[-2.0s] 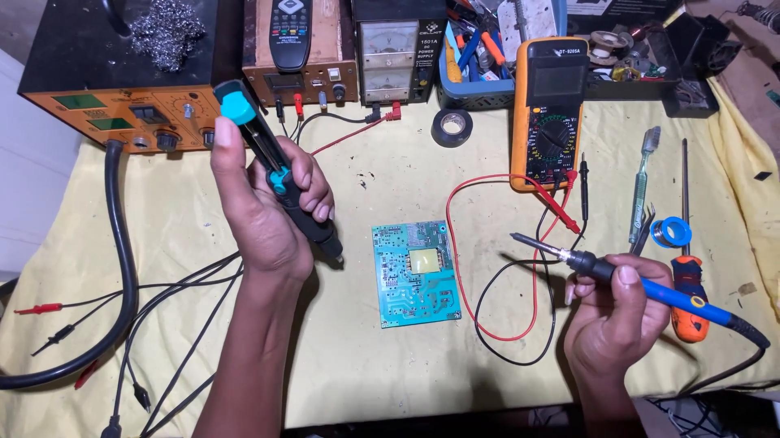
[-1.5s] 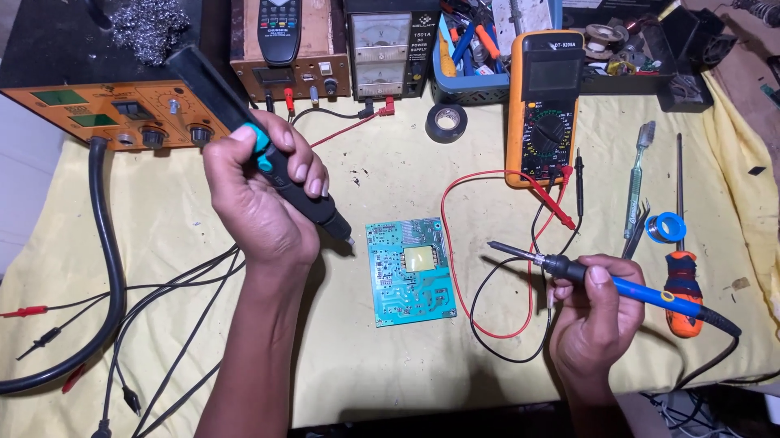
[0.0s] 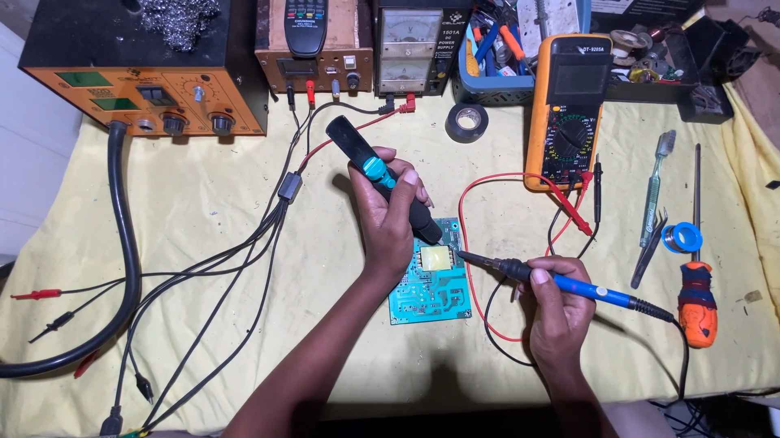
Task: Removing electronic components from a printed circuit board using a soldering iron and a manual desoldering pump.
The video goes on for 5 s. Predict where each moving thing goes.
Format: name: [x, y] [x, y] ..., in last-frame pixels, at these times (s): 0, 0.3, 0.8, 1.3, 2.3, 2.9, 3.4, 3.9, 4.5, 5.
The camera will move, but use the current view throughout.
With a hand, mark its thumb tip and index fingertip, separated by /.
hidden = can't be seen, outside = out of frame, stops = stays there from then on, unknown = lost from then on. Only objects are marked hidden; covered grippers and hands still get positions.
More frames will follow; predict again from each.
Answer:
black and teal desoldering pump: [384, 181] [381, 189] [387, 190] [387, 190] [382, 184] [380, 182] [381, 175] [398, 177] [405, 178] [430, 180]
blue soldering iron: [561, 282] [557, 281] [555, 287] [551, 296] stops
left hand: [409, 174]/[392, 156] [405, 180]/[386, 165] [412, 182]/[395, 160] [412, 182]/[395, 159] [404, 177]/[382, 159] [398, 175]/[383, 165] [391, 171]/[378, 130] [414, 178]/[415, 167] [421, 181]/[420, 167] [447, 186]/[447, 176]
right hand: [538, 272]/[532, 266] [537, 272]/[534, 266] [531, 275]/[527, 271] [525, 287]/[522, 280] [529, 279]/[525, 275] [524, 286]/[520, 277] [527, 280]/[522, 273] stops

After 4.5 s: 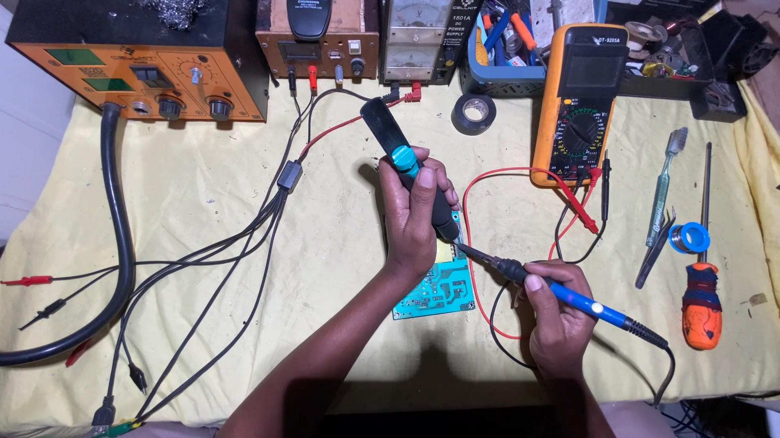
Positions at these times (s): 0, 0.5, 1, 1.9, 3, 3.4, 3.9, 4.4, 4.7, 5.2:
black and teal desoldering pump: [411, 170] [437, 173] [317, 197] [374, 161] [390, 174] stops
blue soldering iron: [556, 291] [556, 290] [631, 289] [567, 284] [563, 285] stops
left hand: [428, 173]/[426, 159] [455, 180]/[455, 169] [246, 165]/[337, 189] [393, 150]/[375, 132] [413, 167]/[396, 149] stops
right hand: [532, 279]/[528, 272] [535, 279]/[531, 273] [622, 280]/[615, 271] [543, 275]/[537, 267] [542, 276]/[536, 269] [543, 276]/[535, 269] [542, 278]/[536, 269] [539, 273]/[533, 268] [536, 275]/[532, 274] [541, 279]/[534, 273]

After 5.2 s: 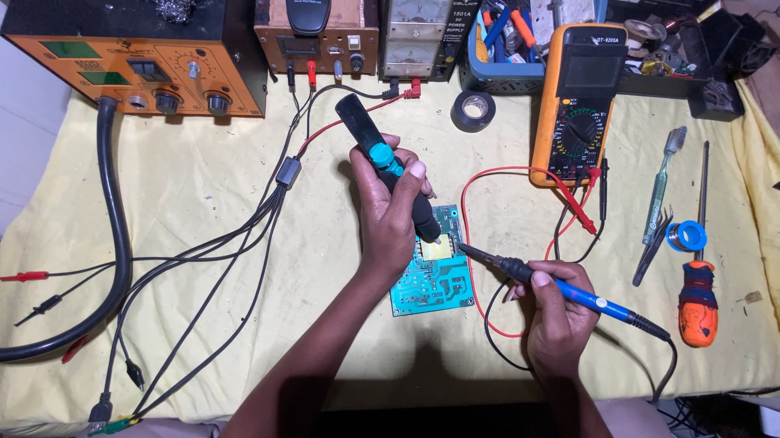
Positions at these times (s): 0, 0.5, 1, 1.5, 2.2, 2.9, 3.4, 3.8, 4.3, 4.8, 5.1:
black and teal desoldering pump: [389, 169] [390, 168] [390, 169] [390, 169] [388, 169] [400, 172] [401, 173] [409, 173] [464, 177] [309, 176] [285, 156]
blue soldering iron: [557, 286] [558, 287] [557, 289] [556, 289] [555, 290] [554, 290] [555, 291] [555, 290] [596, 290] [625, 287] [607, 286]
left hand: [415, 166]/[398, 147] [416, 164]/[399, 146] [416, 165]/[399, 146] [417, 164]/[401, 146] [410, 165]/[395, 163] [419, 171]/[412, 158] [420, 170]/[413, 157] [429, 173]/[423, 159] [487, 187]/[479, 179] [253, 121]/[326, 182] [278, 148]/[311, 157]
right hand: [539, 276]/[532, 269] [536, 276]/[530, 271] [534, 278]/[529, 273] [533, 275]/[528, 272] [533, 280]/[528, 273] [532, 280]/[527, 273] [532, 281]/[527, 274] [532, 280]/[527, 273] [582, 282]/[576, 271] [618, 281]/[611, 270] [597, 277]/[589, 268]

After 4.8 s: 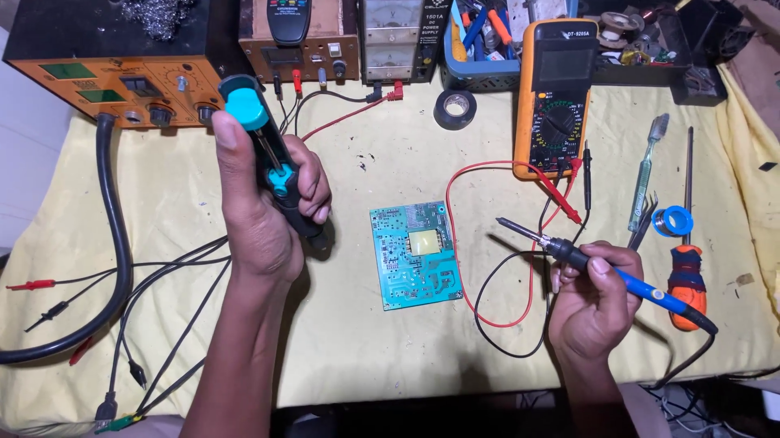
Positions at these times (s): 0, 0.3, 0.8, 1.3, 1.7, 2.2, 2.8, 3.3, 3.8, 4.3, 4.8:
black and teal desoldering pump: [279, 174] [258, 157] [296, 151] [344, 219] [242, 185] [365, 166] [369, 181] [361, 189] stops
blue soldering iron: [603, 271] [586, 272] [558, 269] [511, 298] [514, 351] [571, 275] [548, 266] [548, 269] [549, 271] [545, 271] [544, 274]
left hand: [220, 125]/[298, 179] [251, 150]/[283, 157] [294, 131]/[317, 138] [327, 194]/[359, 200] [220, 162]/[251, 168] [382, 150]/[381, 146] [387, 172]/[385, 167] [372, 174]/[371, 165] [368, 174]/[369, 164] [375, 174]/[370, 164] [381, 178]/[374, 168]
right hand: [596, 266]/[590, 256] [575, 263]/[568, 255] [542, 261]/[537, 250] [454, 310]/[477, 302] [470, 369]/[476, 356] [546, 268]/[547, 231] [528, 260]/[525, 249] [529, 262]/[530, 253] [527, 262]/[528, 256] [521, 262]/[522, 256] [515, 265]/[521, 257]

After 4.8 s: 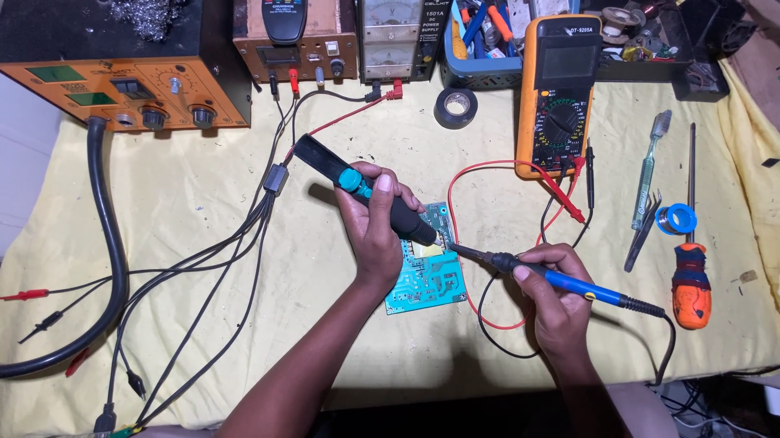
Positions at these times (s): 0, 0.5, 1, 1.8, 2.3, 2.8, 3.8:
black and teal desoldering pump: [367, 192] [366, 189] [369, 192] [351, 183] [352, 183] [367, 177] [383, 180]
blue soldering iron: [550, 276] [544, 288] stops
left hand: [384, 180]/[376, 170] [386, 177]/[378, 175] [387, 181]/[381, 179] [361, 166]/[357, 160] [359, 173]/[354, 158] [378, 174]/[369, 142] [397, 176]/[398, 165]
right hand: [520, 267]/[526, 258] [512, 277]/[516, 270] [508, 282]/[513, 274] [507, 280]/[511, 273] stops

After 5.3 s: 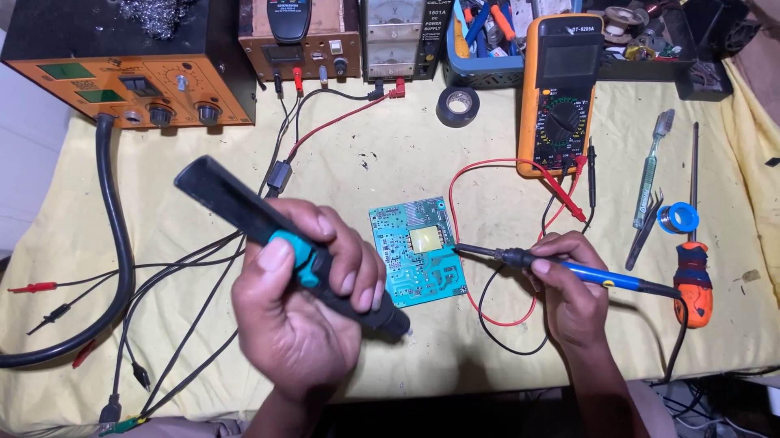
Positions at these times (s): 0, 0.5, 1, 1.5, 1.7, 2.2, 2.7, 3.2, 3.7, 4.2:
black and teal desoldering pump: [299, 255] [379, 203] [383, 201] [388, 205] [388, 205] [384, 204] [382, 202] [383, 198] [363, 178] [374, 183]
blue soldering iron: [563, 268] [552, 269] [551, 269] [551, 271] [550, 276] [549, 281] stops
left hand: [284, 248]/[319, 238] [407, 192]/[402, 183] [409, 190]/[404, 181] [415, 195]/[410, 187] [415, 196]/[410, 188] [411, 193]/[407, 187] [409, 192]/[405, 184] [414, 196]/[393, 176] [375, 171]/[357, 145] [388, 183]/[380, 156]
right hand: [540, 264]/[541, 256] [526, 268]/[527, 259] [525, 268]/[526, 259] [524, 268]/[525, 260] [518, 273]/[518, 264] [511, 277]/[509, 268] stops

